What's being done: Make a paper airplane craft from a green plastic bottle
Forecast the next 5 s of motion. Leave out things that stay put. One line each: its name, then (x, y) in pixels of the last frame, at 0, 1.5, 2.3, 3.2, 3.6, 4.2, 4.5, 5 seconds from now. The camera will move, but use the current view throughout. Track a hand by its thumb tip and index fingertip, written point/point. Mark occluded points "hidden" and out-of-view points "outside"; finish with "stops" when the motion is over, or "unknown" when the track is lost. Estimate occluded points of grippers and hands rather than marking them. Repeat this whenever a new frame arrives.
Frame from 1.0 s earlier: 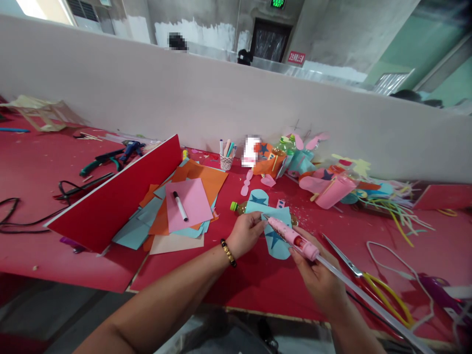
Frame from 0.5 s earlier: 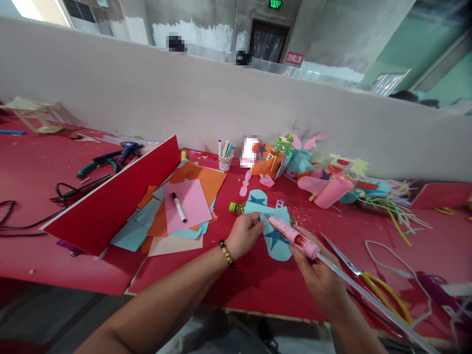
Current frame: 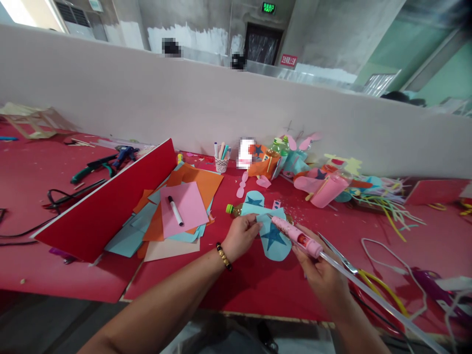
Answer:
pink hot glue gun: (298, 237) (295, 240) (309, 234) hidden hidden (357, 248) stops
light blue paper wing with star: (274, 238) (275, 240) (277, 238) (269, 254) (271, 253) (299, 249) (303, 256) (280, 246)
green bottle wrapped in blue paper: (261, 212) (261, 212) (261, 212) (261, 212) (261, 212) (264, 217) (263, 224) (266, 226)
left hand: (264, 223)/(255, 232) (267, 223)/(261, 232) (268, 224)/(262, 232) (269, 229)/(259, 233) (267, 227)/(258, 232) (247, 212)/(247, 200) (242, 227)/(245, 212) (243, 232)/(247, 214)
right hand: (298, 247)/(297, 227) (295, 249)/(294, 229) (307, 244)/(307, 225) unknown

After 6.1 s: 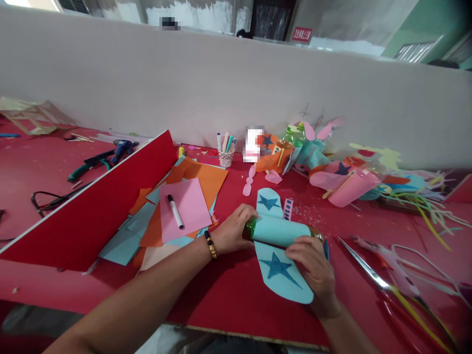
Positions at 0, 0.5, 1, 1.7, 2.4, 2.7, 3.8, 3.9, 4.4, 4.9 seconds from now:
light blue paper wing with star: (280, 269) (279, 273) (279, 268) (279, 263) (279, 260) (279, 257) (275, 225) stops
right hand: (290, 256)/(285, 258) (291, 256)/(286, 258) (292, 254)/(287, 256) (290, 252)/(285, 253) (290, 251)/(285, 251) (290, 252)/(285, 249) (279, 247)/(286, 232) (279, 246)/(285, 230) (276, 241)/(285, 229) (277, 237)/(285, 230)

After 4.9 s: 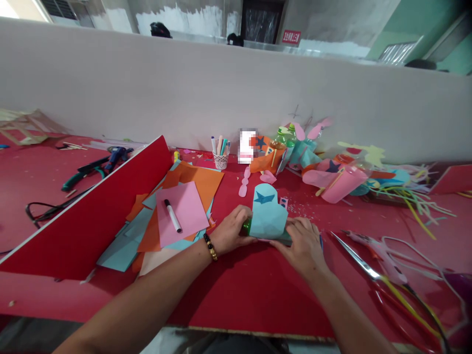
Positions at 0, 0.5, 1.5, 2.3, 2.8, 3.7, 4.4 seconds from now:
light blue paper wing with star: (268, 222) (264, 219) (240, 249) (242, 244) (240, 238) (227, 225) (226, 227)
green bottle wrapped in blue paper: (277, 234) (273, 230) (266, 225) (260, 218) (265, 218) (265, 229) (263, 236)
left hand: (259, 240)/(255, 220) (254, 237)/(254, 215) (252, 242)/(260, 212) (250, 228)/(260, 206) (247, 224)/(258, 202) (266, 264)/(272, 232) (271, 272)/(275, 246)
right hand: (272, 236)/(280, 228) (280, 240)/(284, 219) (272, 238)/(277, 223) (260, 231)/(269, 217) (270, 239)/(273, 211) (280, 264)/(279, 241) (275, 278)/(276, 248)

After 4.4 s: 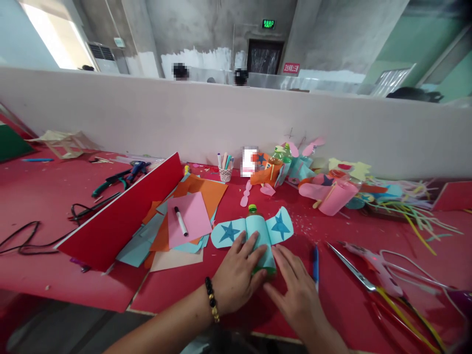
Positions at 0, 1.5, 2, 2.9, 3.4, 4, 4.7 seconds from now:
pink hot glue gun: (373, 261) (373, 261) (373, 261) hidden hidden (293, 207) (292, 209)
pink paper strip with windows: hidden (293, 205) (306, 270) (276, 209) (271, 209) (265, 212) (266, 212)
left hand: (266, 272)/(270, 248) (270, 255)/(273, 247) (310, 255)/(304, 261) (271, 203)/(266, 208) (265, 201)/(265, 207) (260, 204)/(260, 208) (259, 205)/(260, 209)
right hand: (270, 279)/(270, 249) (303, 210)/(303, 211) (326, 296)/(316, 297) unknown

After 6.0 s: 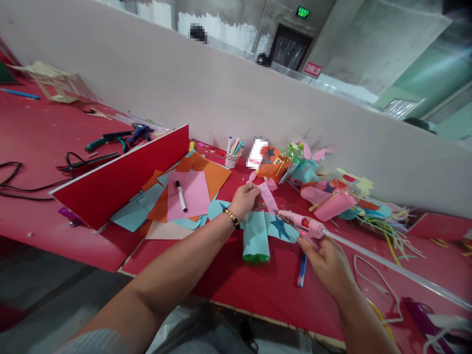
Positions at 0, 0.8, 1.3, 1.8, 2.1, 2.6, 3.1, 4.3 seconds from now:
pink hot glue gun: (302, 223) (324, 242) (335, 251) (342, 258) stops
pink paper strip with windows: (268, 198) (276, 202) (282, 207) (280, 222) (279, 218) (274, 211) (271, 214) (265, 217)
left hand: (263, 190)/(260, 193) (269, 191)/(265, 196) (274, 196)/(271, 199) (276, 209)/(271, 212) (264, 200)/(261, 193) (270, 195)/(263, 196) (269, 202)/(267, 194) (265, 205)/(269, 199)

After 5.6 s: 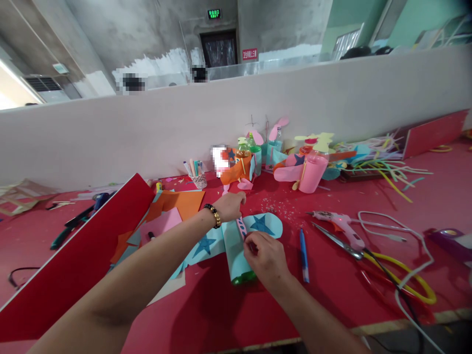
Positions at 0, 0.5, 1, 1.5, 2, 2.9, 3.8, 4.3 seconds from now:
green bottle wrapped in blue paper: (238, 251) (238, 251) (238, 256) (236, 255) (234, 257) (231, 258) (227, 248) (227, 248)
pink paper strip with windows: (242, 229) (241, 231) (243, 235) (237, 237) (235, 235) (235, 234) stops
left hand: (237, 212)/(244, 206) (235, 214)/(242, 206) (242, 233)/(250, 230) (235, 242)/(244, 236) (235, 253)/(245, 247) (240, 239)/(240, 226) (191, 225)/(192, 219) (192, 225)/(193, 220)
right hand: (250, 242)/(247, 247) (248, 243)/(245, 246) (247, 244)/(245, 249) (255, 267)/(250, 254) (244, 283)/(244, 263) (243, 279)/(243, 262) (246, 275)/(247, 254) unknown

